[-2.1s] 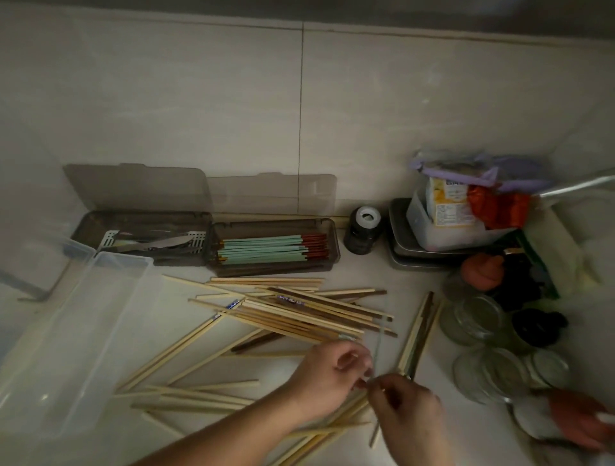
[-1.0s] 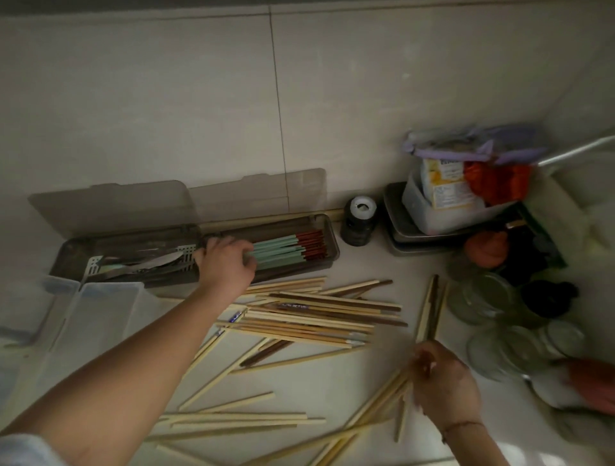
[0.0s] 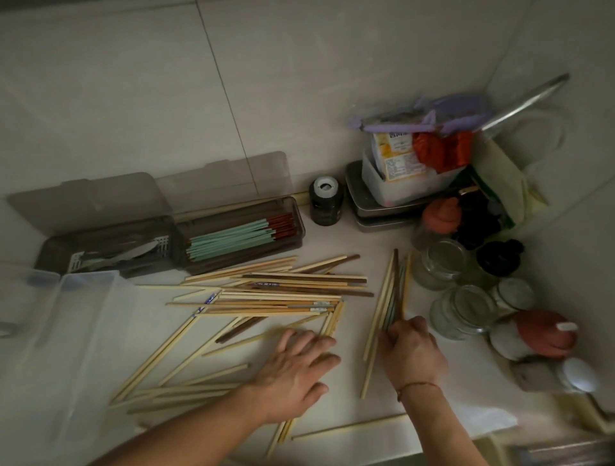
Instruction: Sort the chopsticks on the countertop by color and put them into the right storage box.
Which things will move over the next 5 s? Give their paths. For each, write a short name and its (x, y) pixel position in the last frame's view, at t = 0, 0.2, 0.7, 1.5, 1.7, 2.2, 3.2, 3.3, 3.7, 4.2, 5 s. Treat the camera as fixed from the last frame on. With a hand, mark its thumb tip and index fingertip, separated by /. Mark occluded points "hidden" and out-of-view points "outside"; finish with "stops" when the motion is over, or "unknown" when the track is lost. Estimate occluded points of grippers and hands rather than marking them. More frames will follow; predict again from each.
mint green chopstick: (390, 309) (395, 309) (389, 308) (304, 322) (267, 279) (226, 240) hidden hidden hidden hidden hidden
mint green chopstick: hidden hidden hidden hidden hidden hidden (388, 314) (388, 315) (385, 325) (293, 310) (230, 241)
bunch of yellow wooden chopsticks: (307, 375) (309, 362) stops
left hand: (327, 388)/(336, 361) (325, 379)/(335, 355) (339, 382)/(345, 361) (282, 324)/(287, 327) (239, 279)/(243, 278) (199, 265)/(196, 252) (342, 373)/(343, 359) (341, 372)/(341, 360) (352, 358)/(357, 364) (285, 318)/(289, 315) (179, 295)/(192, 288)
right hand: (380, 329)/(389, 335) (389, 328)/(396, 328) (382, 332)/(392, 331) (321, 320)/(318, 307) (297, 273)/(297, 272) (255, 231)/(253, 227) (380, 326)/(386, 335) (379, 325)/(385, 333) (367, 358)/(382, 367) (315, 324)/(311, 301) (255, 225)/(255, 226)

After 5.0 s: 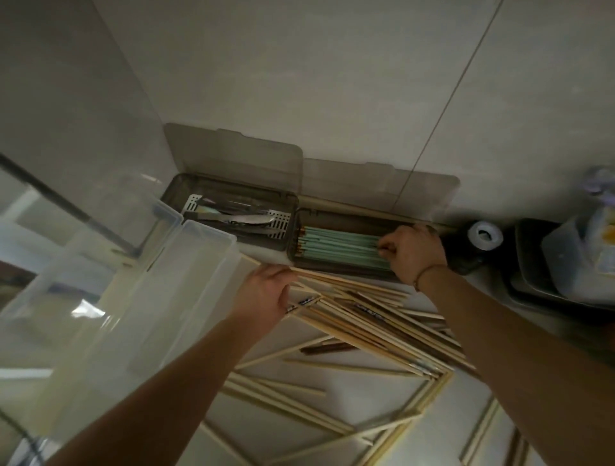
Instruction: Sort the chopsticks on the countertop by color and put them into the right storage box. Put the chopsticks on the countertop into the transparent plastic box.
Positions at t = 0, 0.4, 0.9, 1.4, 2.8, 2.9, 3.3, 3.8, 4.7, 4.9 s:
pale bamboo chopstick: (288, 280) (288, 280) (306, 296) (304, 400) (190, 307) (194, 305) (177, 319) (183, 316) stops
pale bamboo chopstick: hidden hidden hidden hidden hidden hidden hidden (276, 385) (197, 316) (169, 319)
left hand: (285, 289)/(294, 283) (276, 293)/(290, 279) (299, 306)/(310, 299) (272, 424)/(281, 404) (133, 444)/(136, 450) (136, 437)/(138, 437) (141, 421)/(145, 427) (131, 430)/(142, 426) (122, 428)/(126, 435) (128, 421)/(124, 435)
right hand: (381, 244)/(377, 243) (407, 292)/(401, 283) (432, 418)/(425, 396) (313, 415)/(311, 392) (153, 329)/(160, 330) (156, 327)/(161, 328) (150, 331)/(148, 322) (254, 372)/(244, 368) (187, 271)/(178, 266) (159, 257)/(156, 245)

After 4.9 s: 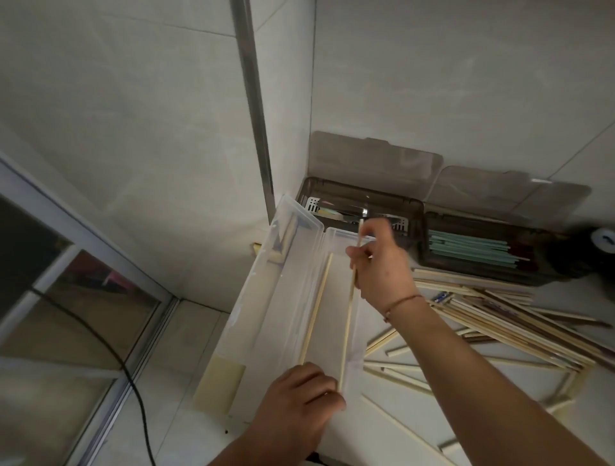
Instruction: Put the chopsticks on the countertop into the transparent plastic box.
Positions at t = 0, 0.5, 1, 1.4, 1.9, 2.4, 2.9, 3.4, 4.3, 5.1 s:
transparent plastic box: (306, 303) (306, 303) (306, 303) (306, 303) (314, 299) (317, 296) (314, 297) stops
pale bamboo chopstick: (351, 303) (331, 312) (318, 310) (328, 306) (328, 306) (328, 306) (328, 306) (328, 306) (328, 306) hidden
pale bamboo chopstick: (410, 432) (410, 432) (410, 432) (408, 433) (422, 361) (341, 300) (331, 306) (333, 307) (333, 307) hidden
pale bamboo chopstick: (451, 389) (451, 389) (451, 389) (451, 389) (451, 389) (445, 380) (440, 373) (436, 368) (452, 293) (334, 312)
left hand: (325, 395)/(336, 405) (322, 390)/(332, 400) (344, 403)/(349, 397) (360, 397)/(367, 386) (306, 383)/(300, 376) (307, 351)/(308, 352) (305, 359)/(304, 353) (310, 354)/(310, 360) (311, 355)/(310, 354) (310, 362)/(305, 354)
right hand: (353, 245)/(357, 233) (335, 286)/(333, 273) (330, 267)/(324, 255) (403, 448)/(416, 431) (422, 339)/(422, 344) (344, 280)/(340, 266) (336, 287)/(330, 280) (417, 381)/(419, 379) (452, 264)/(465, 244) (341, 280)/(341, 262)

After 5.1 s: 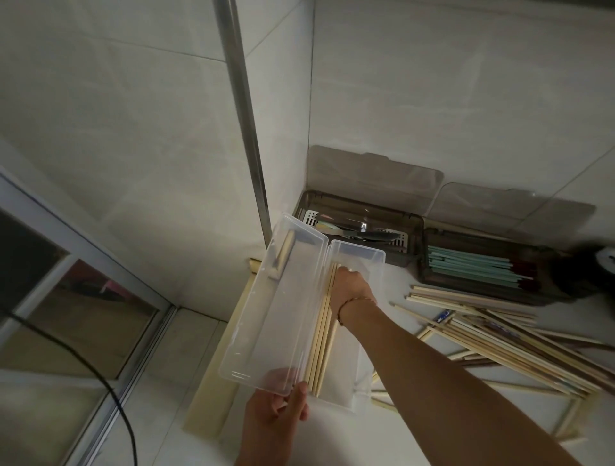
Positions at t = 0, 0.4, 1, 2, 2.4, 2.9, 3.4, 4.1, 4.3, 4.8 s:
pale bamboo chopstick: (436, 365) (436, 365) (442, 365) (346, 323) (340, 334) (337, 334) (337, 334) hidden hidden hidden
pale bamboo chopstick: (433, 396) (433, 396) (433, 396) (433, 396) (432, 396) (432, 396) (457, 327) (341, 332) stops
right hand: (338, 298)/(339, 279) (415, 330)/(407, 320) (434, 366)/(430, 368) (355, 288)/(348, 285) (339, 296)/(335, 291) (433, 407)/(430, 396) (456, 345)/(461, 339) (345, 320)/(337, 309) (354, 316)/(343, 305) (444, 419)/(441, 424)

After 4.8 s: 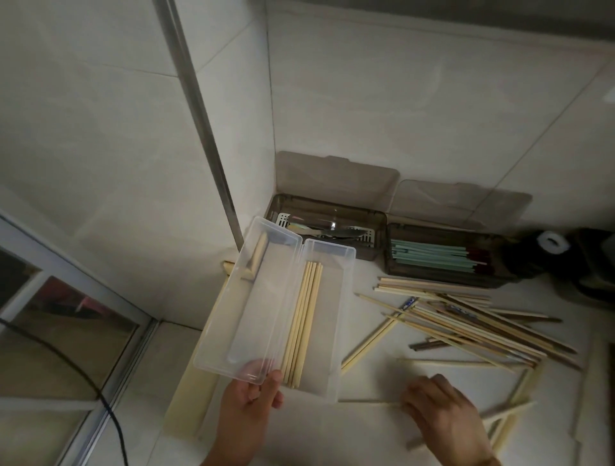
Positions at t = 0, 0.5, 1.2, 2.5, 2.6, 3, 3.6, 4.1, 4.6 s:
pale bamboo chopstick: (404, 404) (328, 343) (317, 331) hidden hidden hidden hidden hidden hidden
pale bamboo chopstick: (471, 425) (471, 425) (471, 425) (466, 410) (457, 395) (346, 324) (322, 331) (333, 330) hidden
left hand: (280, 373)/(278, 369) (288, 385)/(284, 376) (290, 379)/(285, 376) (430, 425)/(439, 418) (420, 380)/(430, 382) (317, 362)/(320, 348) (304, 374)/(306, 364) (390, 394)/(397, 395) outside/(486, 465)
right hand: (407, 393)/(407, 401) (328, 323)/(321, 324) (317, 326)/(309, 302) (509, 414)/(499, 405) (495, 416)/(480, 398) (349, 353)/(348, 358) (314, 344)/(321, 342) (450, 387)/(440, 377) outside

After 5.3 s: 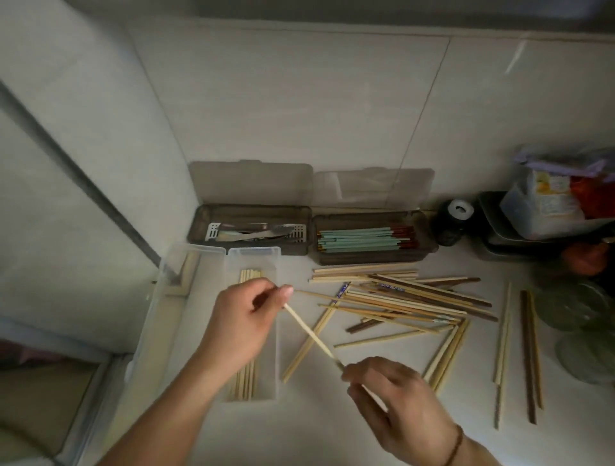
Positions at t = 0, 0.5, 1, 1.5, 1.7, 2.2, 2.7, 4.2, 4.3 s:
pale bamboo chopstick: (317, 339) (253, 334) (253, 332) hidden hidden hidden hidden hidden hidden
pale bamboo chopstick: (392, 336) (392, 336) (392, 336) (392, 336) (392, 336) (406, 338) (327, 310) (271, 327) (271, 327)
left hand: (293, 286)/(283, 310) (237, 350)/(241, 334) (230, 357)/(237, 354) (259, 347)/(264, 344) (329, 354)/(334, 348) (350, 341)/(357, 326) (289, 292)/(287, 267) (264, 343)/(269, 324) (261, 350)/(268, 331)
right hand: (351, 385)/(342, 373) (248, 354)/(262, 346) (243, 347)/(249, 334) (273, 343)/(266, 328) (367, 346)/(361, 336) (427, 363)/(420, 353) (343, 341)/(332, 317) (354, 343)/(349, 332) (364, 329)/(360, 316)

